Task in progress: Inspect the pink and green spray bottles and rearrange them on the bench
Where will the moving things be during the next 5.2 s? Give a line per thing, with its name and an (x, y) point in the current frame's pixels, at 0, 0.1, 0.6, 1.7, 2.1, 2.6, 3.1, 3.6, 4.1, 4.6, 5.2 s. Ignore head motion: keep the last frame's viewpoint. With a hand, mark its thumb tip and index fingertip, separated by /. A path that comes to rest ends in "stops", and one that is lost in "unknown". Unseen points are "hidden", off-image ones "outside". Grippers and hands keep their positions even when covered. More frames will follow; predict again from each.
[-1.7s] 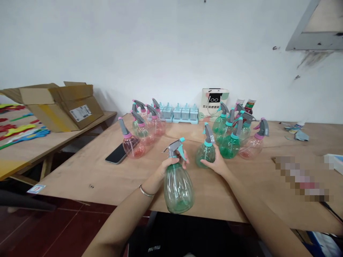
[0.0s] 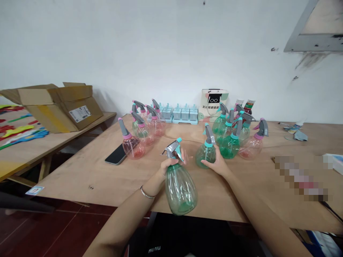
green spray bottle: (180, 183) (181, 180) (123, 164) (120, 159) stops
green spray bottle: (206, 151) (206, 151) (207, 152) (206, 151) (201, 151) (192, 162) (187, 166) (188, 172) (188, 175) (189, 176) (186, 161)
dark green spray bottle: (230, 143) (230, 143) (230, 143) (230, 143) (230, 143) (230, 143) (224, 145) (224, 144) (209, 150) stops
left hand: (179, 160)/(183, 159) (180, 157)/(186, 154) (128, 146)/(122, 139) (150, 154)/(132, 141) (213, 148)/(204, 128) (193, 149)/(200, 141) (187, 148)/(197, 144) (190, 153)/(199, 151) (192, 154)/(203, 153) (192, 154)/(201, 156) (185, 140)/(192, 138)

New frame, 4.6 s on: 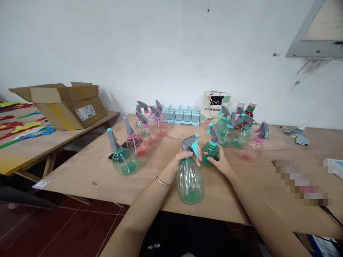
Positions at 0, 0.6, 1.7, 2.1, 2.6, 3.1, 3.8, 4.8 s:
green spray bottle: (190, 176) (187, 161) (179, 119) stops
dark green spray bottle: (211, 150) (210, 150) (208, 150) (205, 150) (188, 159) (185, 174) (190, 175) (191, 173)
left hand: (193, 154)/(202, 156) (187, 140)/(193, 139) (182, 109)/(170, 104) (202, 145)/(193, 124) (197, 154)/(197, 138) (187, 160)/(197, 151) (189, 161)/(193, 152) (193, 163)/(197, 153)
right hand: (207, 156)/(214, 143) (207, 157)/(214, 143) (205, 160)/(211, 143) (202, 162)/(208, 144) (201, 163)/(199, 151) (202, 163)/(203, 153) (200, 165)/(200, 155) (200, 165)/(200, 155)

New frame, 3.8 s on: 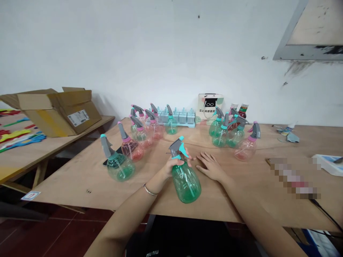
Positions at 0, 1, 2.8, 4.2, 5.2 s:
dark green spray bottle: (185, 177) (187, 175) (168, 130) stops
pink spray bottle: (247, 146) (247, 146) (247, 146) (177, 158) (176, 175)
green spray bottle: (236, 134) (236, 134) (236, 134) (236, 134) (214, 143)
left hand: (184, 164)/(188, 155) (188, 165)/(192, 156) (183, 138)/(180, 131) (183, 152)/(186, 141) (179, 159)/(181, 157)
right hand: (196, 167)/(196, 156) (196, 166)/(196, 156) (243, 142)/(266, 140) (235, 131)/(252, 129) (213, 144)/(218, 139)

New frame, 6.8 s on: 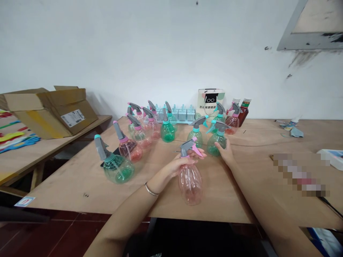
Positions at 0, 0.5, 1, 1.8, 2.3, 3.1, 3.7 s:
pink spray bottle: (190, 178) (185, 167) (156, 143) (159, 138) stops
green spray bottle: (217, 142) (217, 141) (216, 142) (217, 146) (202, 181) (186, 165) (189, 177)
left hand: (195, 162)/(202, 154) (190, 153)/(192, 146) (161, 132)/(156, 128) (186, 152)/(176, 140) (190, 165)/(206, 160) (183, 156)/(189, 136) (192, 161)/(202, 151)
right hand: (215, 142)/(220, 136) (215, 142)/(220, 137) (215, 142)/(220, 136) (224, 142)/(217, 139) unknown

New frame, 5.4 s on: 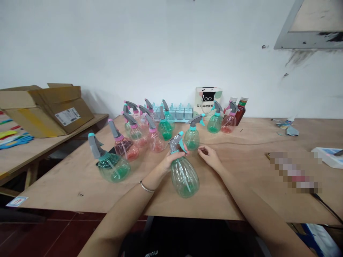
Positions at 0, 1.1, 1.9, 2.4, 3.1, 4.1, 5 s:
green spray bottle: (183, 171) (148, 153) (147, 149) stops
green spray bottle: (192, 136) (192, 136) (192, 136) (189, 135) (185, 157) (186, 172) (192, 176)
left hand: (185, 153)/(186, 149) (156, 137)/(152, 129) (155, 138)/(130, 128) (174, 155)/(166, 149) (191, 145)/(194, 137) (188, 151)/(195, 148) (196, 155)/(202, 152)
right hand: (199, 151)/(198, 151) (199, 151)/(198, 151) (199, 148)/(201, 145) (184, 145)/(197, 132) (188, 169)/(186, 152) (206, 141)/(202, 146) (203, 145)/(201, 147)

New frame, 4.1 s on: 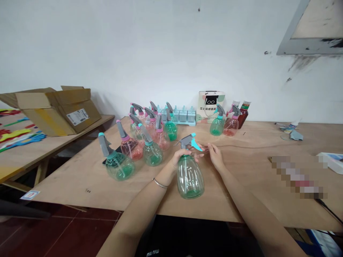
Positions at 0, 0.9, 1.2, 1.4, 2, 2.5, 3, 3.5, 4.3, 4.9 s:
green spray bottle: (189, 171) (195, 176) (196, 170) (197, 172) (147, 174) (140, 170) stops
green spray bottle: (217, 124) (217, 124) (217, 124) (217, 124) (217, 124) (217, 124) (217, 124) (217, 121) (200, 147) (190, 167)
pink spray bottle: (231, 124) (231, 124) (231, 124) (231, 124) (231, 124) (231, 124) (231, 124) (232, 121) (217, 141) hidden
left hand: (190, 152)/(197, 149) (199, 156)/(204, 153) (197, 152)/(202, 147) (197, 153)/(201, 150) (156, 159)/(154, 148) (142, 155)/(121, 148) unknown
right hand: (208, 143)/(204, 148) (205, 146)/(203, 149) (205, 146)/(203, 149) (205, 146)/(203, 149) (205, 146)/(203, 149) (205, 146)/(204, 149) (227, 135)/(237, 133) (224, 128)/(238, 125) (209, 149)/(221, 140) unknown

